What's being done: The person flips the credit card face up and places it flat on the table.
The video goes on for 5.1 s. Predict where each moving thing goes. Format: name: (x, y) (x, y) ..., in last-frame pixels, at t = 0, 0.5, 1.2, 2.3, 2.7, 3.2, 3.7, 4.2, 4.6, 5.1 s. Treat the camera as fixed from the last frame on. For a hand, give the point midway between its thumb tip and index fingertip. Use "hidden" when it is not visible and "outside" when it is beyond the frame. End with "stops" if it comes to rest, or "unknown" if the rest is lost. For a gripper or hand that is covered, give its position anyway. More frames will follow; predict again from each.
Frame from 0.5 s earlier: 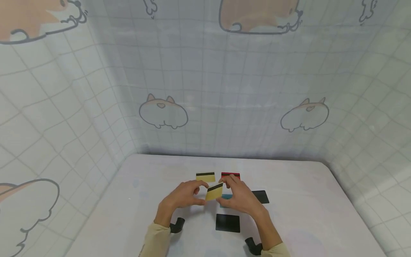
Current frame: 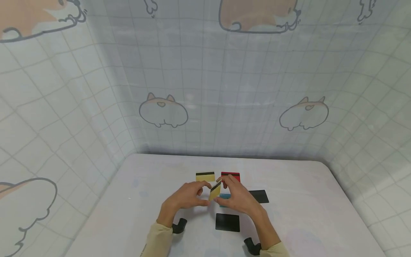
gold credit card: (215, 191) (215, 190) (219, 188) (220, 190) (215, 192) (212, 196) (205, 200) stops
left hand: (204, 198) (208, 200) (206, 192) (204, 192) (199, 194) (196, 199) (192, 201) (191, 200) (190, 201) (188, 202)
right hand: (210, 193) (208, 194) (210, 193) (212, 194) (212, 198) (210, 202) (207, 204) (208, 204) (206, 205) (204, 205)

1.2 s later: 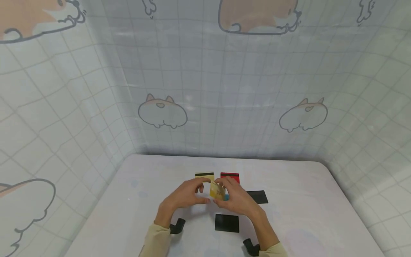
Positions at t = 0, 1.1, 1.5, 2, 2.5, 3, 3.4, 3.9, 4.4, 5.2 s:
gold credit card: (217, 190) (218, 191) (213, 193) (210, 198) (204, 202) stops
left hand: (205, 193) (203, 193) (197, 196) (194, 201) (190, 202) (190, 202) (188, 203) (187, 203) stops
right hand: (209, 195) (211, 196) (211, 199) (209, 203) (206, 205) (206, 205) (205, 206) stops

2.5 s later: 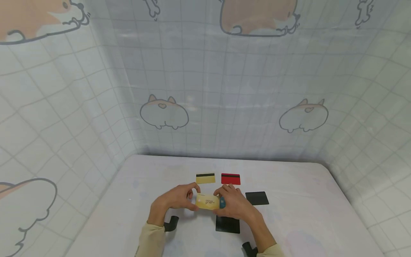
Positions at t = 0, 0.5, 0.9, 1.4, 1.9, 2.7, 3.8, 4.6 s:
left hand: (193, 203) (192, 203) (190, 204) (189, 205) (188, 206) (187, 206) (191, 206) (209, 209)
right hand: (208, 206) (209, 207) (207, 208) (205, 208) (205, 208) (205, 208) (210, 203) (229, 207)

